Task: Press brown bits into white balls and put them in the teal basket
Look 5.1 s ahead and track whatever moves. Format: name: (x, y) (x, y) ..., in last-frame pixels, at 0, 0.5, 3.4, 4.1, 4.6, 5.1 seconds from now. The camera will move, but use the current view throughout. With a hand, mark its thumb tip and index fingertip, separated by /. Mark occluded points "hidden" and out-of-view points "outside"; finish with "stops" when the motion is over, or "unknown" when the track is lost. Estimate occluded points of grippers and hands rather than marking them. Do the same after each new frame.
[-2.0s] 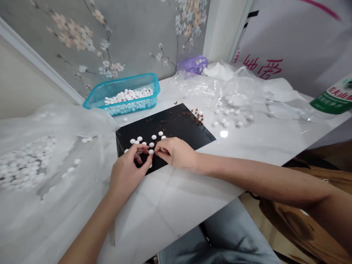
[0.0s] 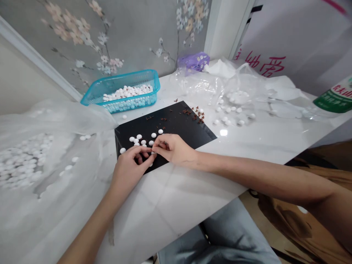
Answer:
left hand: (155, 155)/(152, 155) (155, 154)/(152, 156) (150, 156)/(149, 155) (149, 153)/(146, 150) (149, 154)/(148, 153) (149, 155)/(150, 155)

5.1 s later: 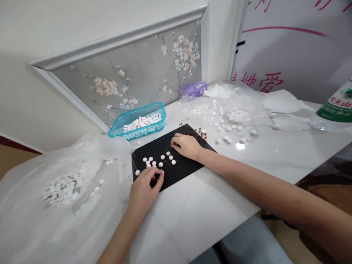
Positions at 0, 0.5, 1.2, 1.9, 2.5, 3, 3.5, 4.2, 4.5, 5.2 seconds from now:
white ball: (163, 173) (158, 170) (152, 170) hidden hidden hidden hidden hidden hidden hidden
white ball: (157, 183) (157, 183) (157, 183) (157, 180) (157, 180) (157, 180) (157, 173) (161, 171) stops
white ball: hidden hidden hidden hidden hidden hidden hidden (135, 199) (146, 179) (158, 175)
left hand: (161, 175)/(162, 175) (158, 172)/(157, 169) (149, 171)/(149, 171) (161, 182)/(155, 183) (161, 182)/(155, 184) (161, 182)/(154, 183) (155, 173)/(150, 163) (131, 201)/(126, 197) (145, 196)/(141, 194) (159, 179)/(157, 177)
right hand: (174, 145)/(173, 147) (175, 142)/(174, 144) (173, 143)/(173, 144) (158, 176)/(159, 177) (164, 181)/(161, 183) (162, 184)/(158, 183) (192, 136)/(189, 135) (195, 138)/(190, 135) (194, 137)/(187, 137) (171, 150)/(169, 146)

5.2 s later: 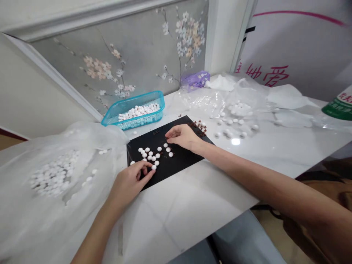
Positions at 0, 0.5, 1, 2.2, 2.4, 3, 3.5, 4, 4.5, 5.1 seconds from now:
white ball: (153, 167) (159, 169) (156, 172) (157, 173) (157, 173) (157, 174) (157, 175) (157, 173) (152, 163) (152, 164)
left hand: (154, 171)/(152, 169) (157, 173)/(156, 169) (154, 176)/(154, 173) (155, 177)/(151, 179) (156, 176)/(152, 179) (157, 176)/(154, 178) (157, 176)/(155, 176) (158, 174)/(156, 174) (146, 167)/(143, 160) (136, 167)/(134, 166)
right hand: (168, 142)/(166, 138) (162, 145)/(159, 142) (156, 167)/(155, 162) (156, 170)/(157, 165) (155, 171)/(158, 164) (156, 172)/(160, 160) (156, 175)/(163, 163) (156, 173)/(161, 165) (197, 131)/(196, 129) (201, 135)/(193, 132)

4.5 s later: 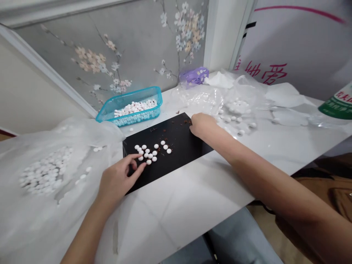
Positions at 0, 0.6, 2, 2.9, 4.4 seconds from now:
white ball: (130, 161) (131, 161) (141, 159) (146, 160) (148, 162)
left hand: (142, 165)/(139, 158) (132, 165)/(130, 164) (146, 162)/(142, 157) (149, 162)/(147, 159) (149, 166)/(146, 161)
right hand: (195, 129)/(193, 127) (198, 132)/(191, 129) (152, 151)/(152, 149) (146, 149)/(153, 152) (145, 155)/(148, 159)

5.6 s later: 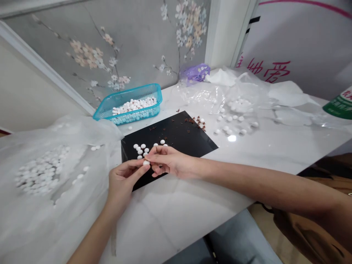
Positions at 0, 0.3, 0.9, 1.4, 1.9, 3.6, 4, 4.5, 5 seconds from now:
white ball: (146, 163) (140, 158) (144, 162) (146, 165) (144, 164) hidden hidden hidden hidden
left hand: (147, 167)/(145, 162) (141, 161)/(139, 159) (146, 164)/(144, 164) (147, 168)/(145, 164) (145, 166)/(143, 164) (133, 126)/(131, 123) (127, 131)/(130, 128) (124, 129)/(126, 126) (146, 139)/(138, 134)
right hand: (145, 156)/(150, 159) (145, 163)/(143, 151) (146, 169)/(150, 164) (146, 174)/(154, 169) (145, 172)/(150, 164) (156, 137)/(156, 135) (164, 128)/(164, 124) (163, 129)/(170, 118) (184, 122)/(179, 124)

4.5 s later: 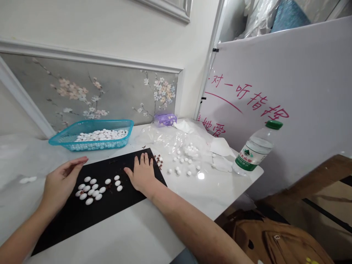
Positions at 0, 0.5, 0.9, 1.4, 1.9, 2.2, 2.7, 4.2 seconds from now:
white ball: hidden hidden (101, 180) (105, 181) (111, 183) (112, 181) (111, 180) (106, 179)
left hand: (83, 163)/(87, 161) (99, 178)/(95, 171) (106, 181)/(98, 175) (110, 183)/(106, 177) (116, 186)/(111, 179) (114, 183)/(114, 180) (112, 183)/(111, 176) (104, 182)/(106, 178)
right hand: (125, 167)/(137, 156) (148, 162)/(144, 163) (149, 165)/(143, 160) (139, 160)/(133, 159) (134, 165)/(129, 161) (125, 163)/(128, 158) (120, 165)/(120, 163) (109, 183)/(106, 176)

